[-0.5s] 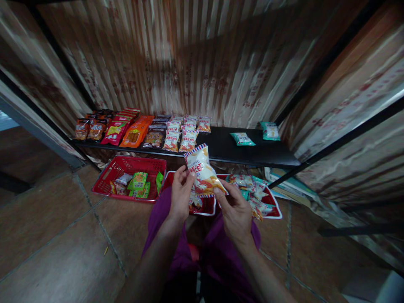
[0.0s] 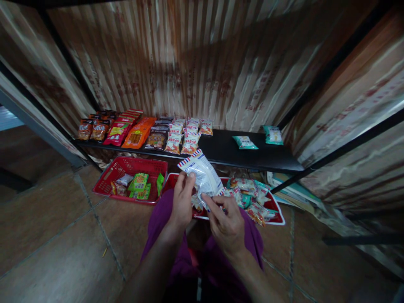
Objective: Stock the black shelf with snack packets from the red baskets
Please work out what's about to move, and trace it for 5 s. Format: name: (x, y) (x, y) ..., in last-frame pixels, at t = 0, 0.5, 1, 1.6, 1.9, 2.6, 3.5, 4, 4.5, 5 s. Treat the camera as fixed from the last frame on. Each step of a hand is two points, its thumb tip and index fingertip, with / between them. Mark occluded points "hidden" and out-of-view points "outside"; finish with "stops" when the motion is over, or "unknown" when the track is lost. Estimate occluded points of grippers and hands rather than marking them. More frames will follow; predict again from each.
cream snack packet with striped edges: (203, 177) (199, 180) (214, 199) (219, 201) (220, 200) (220, 197) (210, 188) (208, 184) stops
left hand: (193, 174)/(195, 172) (198, 177)/(193, 173) (217, 200)/(211, 186) (218, 200)/(219, 197) (218, 205)/(219, 193) (207, 204)/(214, 193) (196, 195)/(196, 189) (197, 195)/(196, 188) (197, 193)/(197, 186) (201, 194)/(198, 184)
right hand: (215, 206)/(202, 194) (209, 214)/(199, 201) (209, 179)/(205, 177) (215, 170)/(215, 173) (216, 168)/(216, 170) (219, 164)/(221, 167) (231, 170)/(229, 173) (225, 173)/(222, 171) (217, 181)/(217, 171) (220, 183)/(216, 177)

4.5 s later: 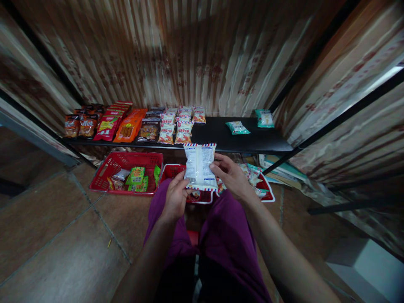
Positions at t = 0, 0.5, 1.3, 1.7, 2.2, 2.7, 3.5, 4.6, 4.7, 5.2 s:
cream snack packet with striped edges: (200, 167) (201, 167) (197, 165) (198, 162) (204, 164) (209, 164) (212, 141) (206, 113) (205, 113) (203, 115)
left hand: (191, 179)/(191, 173) (195, 179)/(192, 170) (195, 179)/(192, 167) (193, 180)/(196, 170) (192, 179)/(192, 171) (201, 175)/(197, 171) (205, 149)/(202, 148) (206, 120)/(203, 117) (206, 121)/(202, 118) (204, 123)/(199, 121)
right hand: (210, 166)/(210, 156) (213, 168)/(209, 162) (205, 173)/(204, 162) (202, 174)/(203, 161) (211, 172)/(209, 167) (216, 172)/(213, 167) (216, 152)/(218, 148) (209, 120)/(210, 118) (208, 120)/(209, 118) (206, 123)/(207, 121)

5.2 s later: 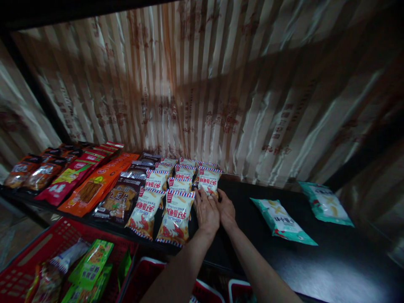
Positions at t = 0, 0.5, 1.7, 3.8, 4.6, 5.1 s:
cream snack packet with striped edges: hidden hidden hidden outside (260, 290) outside
left hand: (209, 197)/(201, 189) (208, 199)/(202, 189) (208, 202)/(202, 189) outside (220, 287)/(219, 250) (231, 283)/outside
right hand: (213, 194)/(214, 189) (210, 193)/(213, 184) (225, 178)/(221, 176) outside outside/(321, 258) outside/(323, 302)

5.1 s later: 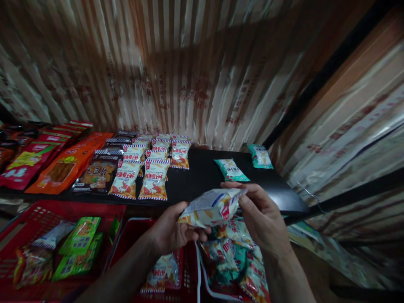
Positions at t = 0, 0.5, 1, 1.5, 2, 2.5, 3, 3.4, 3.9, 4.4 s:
cream snack packet with striped edges: (211, 208) (216, 207) (203, 203) (198, 196) (202, 190) (196, 183) stops
left hand: (194, 202)/(210, 214) (204, 202)/(204, 187) (195, 193)/(196, 187) (193, 187)/(195, 184) (197, 199)/(196, 188) (191, 188)/(191, 180) (194, 202)/(194, 181) (194, 202)/(193, 180) (193, 200)/(194, 182) (192, 193)/(190, 182)
right hand: (241, 195)/(239, 193) (233, 186)/(237, 193) (218, 183)/(215, 183) (207, 189)/(201, 183) (210, 183)/(207, 180) (202, 188)/(201, 179) (206, 186)/(205, 181) (207, 185)/(205, 181) (206, 185)/(204, 181) (205, 188)/(203, 181)

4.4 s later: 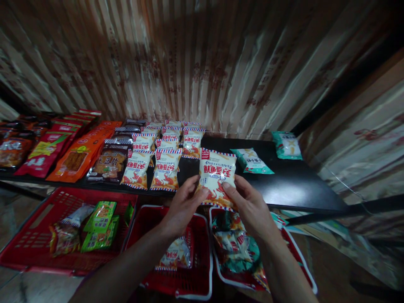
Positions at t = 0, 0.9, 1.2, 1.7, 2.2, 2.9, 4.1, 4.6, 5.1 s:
cream snack packet with striped edges: (217, 178) (216, 179) (218, 180) (208, 172) (208, 187) (204, 186) (199, 178) (206, 205) (225, 191)
left hand: (209, 189)/(205, 176) (210, 192)/(208, 178) (212, 194)/(207, 178) (204, 182)/(201, 172) (190, 169)/(190, 165) (187, 168)/(187, 167) (176, 168)/(179, 173) (196, 178)/(195, 189) (220, 208)/(215, 191)
right hand: (224, 184)/(220, 175) (228, 181)/(220, 174) (229, 180)/(221, 174) (224, 187)/(219, 178) (230, 193)/(221, 183) (223, 196)/(215, 180) (221, 192)/(227, 173) (223, 186)/(216, 184) (244, 178)/(244, 180)

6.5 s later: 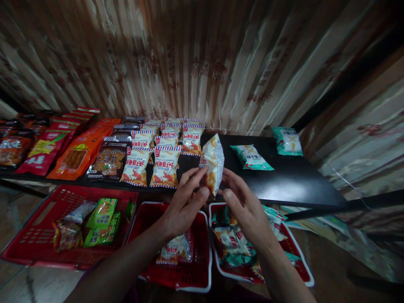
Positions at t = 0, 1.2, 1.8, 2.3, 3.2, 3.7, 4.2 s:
cream snack packet with striped edges: (213, 164) (213, 167) (211, 160) (196, 148) (192, 149) (192, 150) (191, 155)
left hand: (206, 189)/(208, 170) (203, 186)/(196, 173) (200, 181)/(195, 167) (196, 174)/(193, 158) (192, 176)/(189, 159) (194, 177)/(191, 160) (199, 190)/(207, 184)
right hand: (222, 191)/(220, 169) (221, 180)/(221, 169) (213, 173)/(217, 164) (199, 159)/(204, 152) (197, 161)/(201, 159) (198, 163)/(201, 157) (224, 202)/(221, 200)

